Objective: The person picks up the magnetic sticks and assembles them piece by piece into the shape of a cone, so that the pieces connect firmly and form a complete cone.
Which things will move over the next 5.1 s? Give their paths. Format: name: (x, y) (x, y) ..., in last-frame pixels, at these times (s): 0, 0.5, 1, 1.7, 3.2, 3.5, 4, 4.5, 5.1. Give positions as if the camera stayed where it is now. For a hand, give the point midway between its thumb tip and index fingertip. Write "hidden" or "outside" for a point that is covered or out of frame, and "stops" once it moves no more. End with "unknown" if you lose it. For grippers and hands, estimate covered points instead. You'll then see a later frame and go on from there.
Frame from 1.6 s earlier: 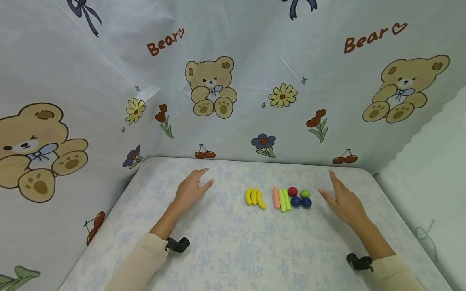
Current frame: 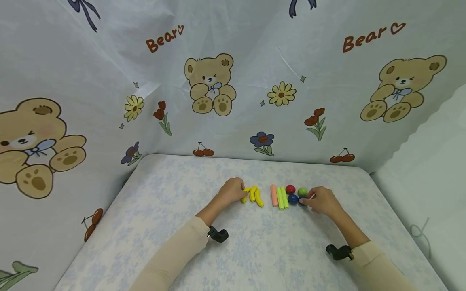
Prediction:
yellow curved magnetic stick: (245, 195) (243, 192) (236, 195) (233, 215) (237, 231) (236, 235) stops
blue magnetic ball: (302, 200) (303, 201) (304, 201) (281, 207) (250, 217) (247, 221) stops
left hand: (248, 193) (245, 194) (243, 195) (241, 214) (247, 225) stops
right hand: (309, 203) (310, 204) (308, 204) (285, 210) (254, 220) (251, 223) (251, 222) (264, 200) (261, 197)

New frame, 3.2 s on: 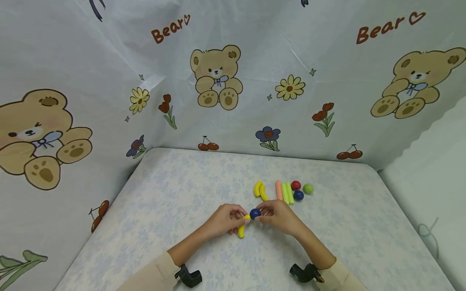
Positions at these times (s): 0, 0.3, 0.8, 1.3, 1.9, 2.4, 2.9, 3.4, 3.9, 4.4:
yellow curved magnetic stick: (263, 193) (263, 193) (263, 193) (263, 193) (262, 191) (267, 201) (267, 211) (265, 213) stops
right hand: (259, 216) (256, 219) (256, 218) (269, 197) (266, 193) (270, 202) (269, 213) stops

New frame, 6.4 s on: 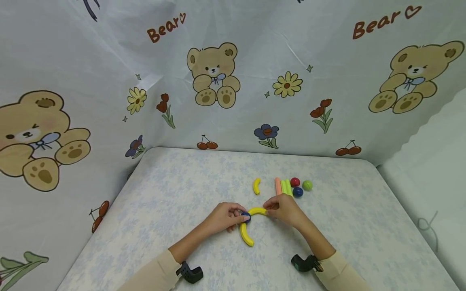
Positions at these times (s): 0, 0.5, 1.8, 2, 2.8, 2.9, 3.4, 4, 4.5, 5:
yellow curved magnetic stick: (258, 210) (257, 211) (256, 211) (254, 213) (255, 213) (255, 213) (253, 211) (252, 210) stops
green magnetic ball: (307, 185) (307, 185) (307, 185) (307, 185) (305, 187) (307, 186) (301, 188) (282, 197) (270, 206) (263, 209)
right hand: (269, 211) (269, 208) (313, 179) (311, 180) (309, 186) (310, 185) (304, 186) (286, 198) (273, 205) (266, 208)

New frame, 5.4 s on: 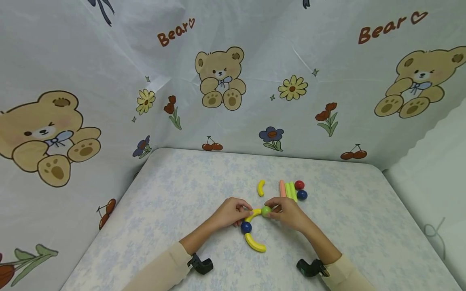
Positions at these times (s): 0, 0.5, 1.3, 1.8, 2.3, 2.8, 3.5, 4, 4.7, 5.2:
yellow curved magnetic stick: (260, 188) (260, 188) (260, 188) (260, 189) (260, 190) (261, 191) (270, 196) (272, 208) (268, 212) (268, 213)
green magnetic ball: (266, 211) (263, 209) (259, 209) (259, 209) (258, 209) (258, 209) (257, 207) stops
right hand: (269, 212) (267, 210) (270, 193) (264, 189) (263, 192) (263, 194) (270, 198) (272, 209) (269, 215) (270, 214)

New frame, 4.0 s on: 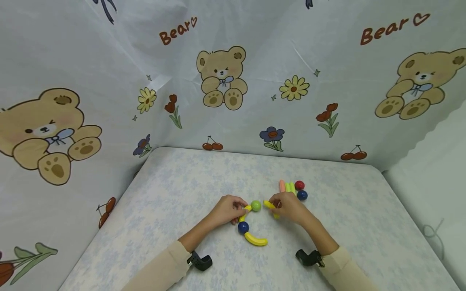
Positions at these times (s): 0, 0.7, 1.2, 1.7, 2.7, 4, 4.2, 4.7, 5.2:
yellow curved magnetic stick: (254, 241) (254, 241) (254, 240) (254, 240) (250, 239) (267, 224) stops
yellow curved magnetic stick: (245, 212) (244, 211) (244, 211) (244, 211) (243, 213) (245, 235) stops
yellow curved magnetic stick: (272, 208) (269, 212) (269, 213) (268, 214) (267, 212) (248, 210) stops
blue magnetic ball: (243, 227) (243, 227) (243, 226) (243, 227) (242, 227) (262, 236) stops
green magnetic ball: (256, 206) (256, 206) (256, 205) (256, 206) (255, 203) (237, 221) stops
left hand: (252, 210) (252, 210) (252, 210) (251, 202) (267, 208) (250, 213) stops
right hand: (273, 209) (270, 215) (271, 214) (273, 218) (253, 246) (265, 230) (265, 229) (273, 220) (305, 192)

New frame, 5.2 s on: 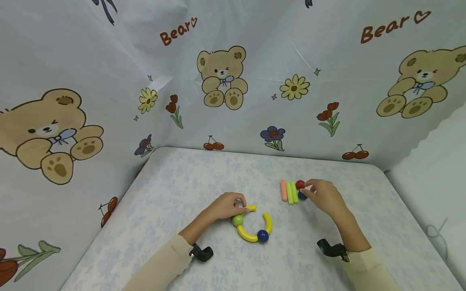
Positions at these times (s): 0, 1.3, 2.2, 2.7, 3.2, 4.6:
blue magnetic ball: (303, 195) (304, 191) (276, 197) (267, 203) (261, 206) (258, 207)
right hand: (305, 191) (307, 193) (280, 200) (271, 206) (265, 208) (271, 219)

